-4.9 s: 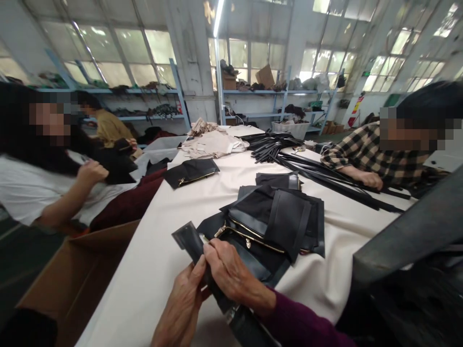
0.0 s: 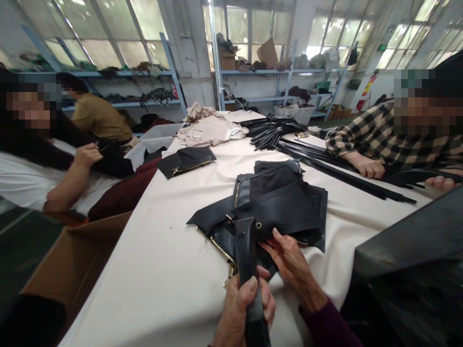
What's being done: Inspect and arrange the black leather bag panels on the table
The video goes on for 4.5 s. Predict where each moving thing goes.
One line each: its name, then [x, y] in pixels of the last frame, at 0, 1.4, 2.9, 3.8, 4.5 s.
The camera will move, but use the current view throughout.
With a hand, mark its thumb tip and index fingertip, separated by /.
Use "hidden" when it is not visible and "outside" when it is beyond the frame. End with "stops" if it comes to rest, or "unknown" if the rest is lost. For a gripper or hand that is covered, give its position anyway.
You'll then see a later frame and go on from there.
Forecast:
black handheld thread trimmer: [249, 275] [218, 303] [268, 303] [266, 315] outside
black leather bag panel with gold zipper: [273, 220] [272, 216] [239, 245] [224, 263] [243, 223]
left hand: [252, 276]/[263, 275] [229, 318]/[243, 304] outside/[291, 332] outside/[290, 333] outside/[201, 338]
right hand: [274, 228]/[273, 235] [304, 220]/[302, 222] [283, 241]/[276, 238] [278, 263]/[276, 260] [281, 230]/[283, 224]

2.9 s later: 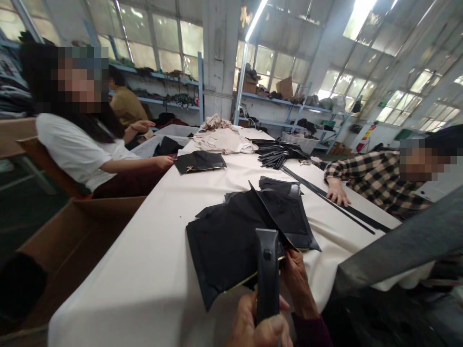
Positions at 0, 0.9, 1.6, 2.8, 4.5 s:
black handheld thread trimmer: [268, 280] [267, 286] [191, 300] [198, 296] [195, 299]
black leather bag panel with gold zipper: [242, 241] [229, 253] [247, 224] [243, 229] [243, 229]
left hand: [279, 319]/[282, 305] [280, 316]/[281, 304] [198, 306]/[212, 298] [203, 308]/[215, 302] [198, 302]/[211, 300]
right hand: [280, 243]/[274, 241] [275, 259]/[272, 258] [280, 234]/[282, 230] [221, 259]/[216, 262] [223, 257]/[219, 260]

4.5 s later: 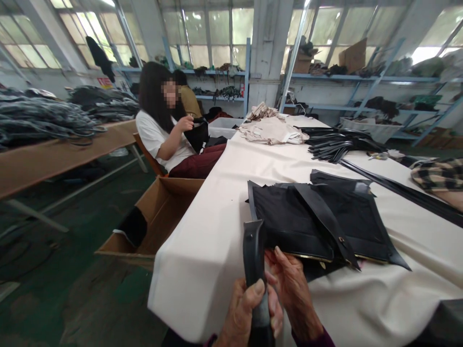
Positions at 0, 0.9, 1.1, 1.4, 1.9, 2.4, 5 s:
black handheld thread trimmer: [255, 275] [246, 270] [248, 269] [243, 270] [239, 268] [240, 270] [302, 283]
black leather bag panel with gold zipper: [300, 222] [310, 213] [311, 212] [306, 221] [299, 217] [289, 230] [314, 255]
left hand: [259, 278]/[269, 281] [251, 275]/[263, 277] [253, 278]/[266, 279] [249, 280]/[262, 281] [247, 281]/[260, 280] [247, 291]/[262, 287] [314, 321]/[326, 325]
right hand: [276, 245]/[273, 246] [338, 223]/[329, 225] [336, 234]/[324, 232] [324, 257]/[336, 244] [317, 243]/[309, 232] [308, 216]/[308, 203] [319, 221]/[322, 236]

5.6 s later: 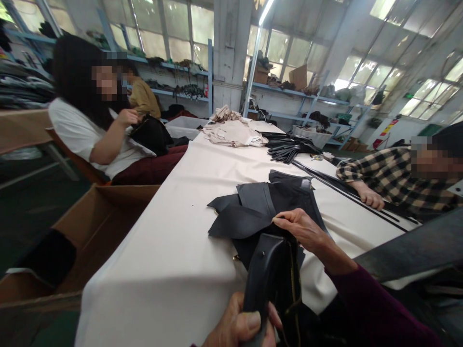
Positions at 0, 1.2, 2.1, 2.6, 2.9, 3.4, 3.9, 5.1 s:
black handheld thread trimmer: [260, 287] [213, 272] [243, 286] [202, 277] [196, 272] [204, 267] [218, 267] hidden
black leather bag panel with gold zipper: [271, 251] hidden [254, 257] [270, 263] [275, 239] [281, 207] [281, 207] hidden
left hand: [258, 311]/[278, 328] [214, 287]/[234, 288] [241, 304]/[260, 313] [206, 291]/[224, 286] [197, 291]/[219, 286] [205, 277]/[223, 276] [222, 274]/[236, 276] unknown

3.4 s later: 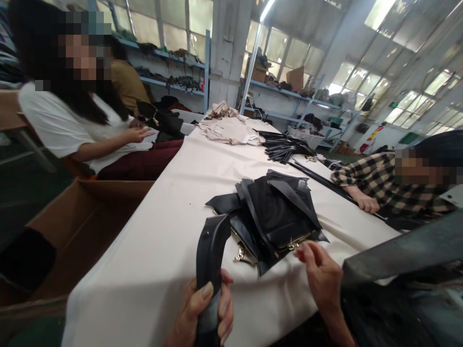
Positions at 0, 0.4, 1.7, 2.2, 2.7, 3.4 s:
black handheld thread trimmer: [210, 272] [224, 271] hidden hidden [269, 266] [211, 298]
black leather bag panel with gold zipper: [282, 207] [282, 207] hidden [288, 217] [293, 231] [286, 220]
left hand: [212, 282]/[229, 281] [228, 279]/[242, 281] unknown
right hand: [303, 245]/[302, 243] [286, 253]/[278, 255] unknown

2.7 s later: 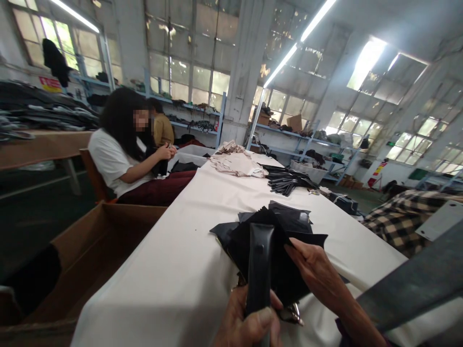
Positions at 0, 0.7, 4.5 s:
black handheld thread trimmer: [259, 280] [209, 313] [256, 286]
black leather bag panel with gold zipper: [279, 251] [282, 248] [225, 195]
black leather bag panel with gold zipper: [228, 236] [228, 236] [268, 253]
left hand: [265, 310]/[272, 303] [215, 301]/[228, 308] [263, 303]/[267, 307]
right hand: [287, 244]/[293, 263] [270, 268]/[269, 260] [287, 242]/[284, 240]

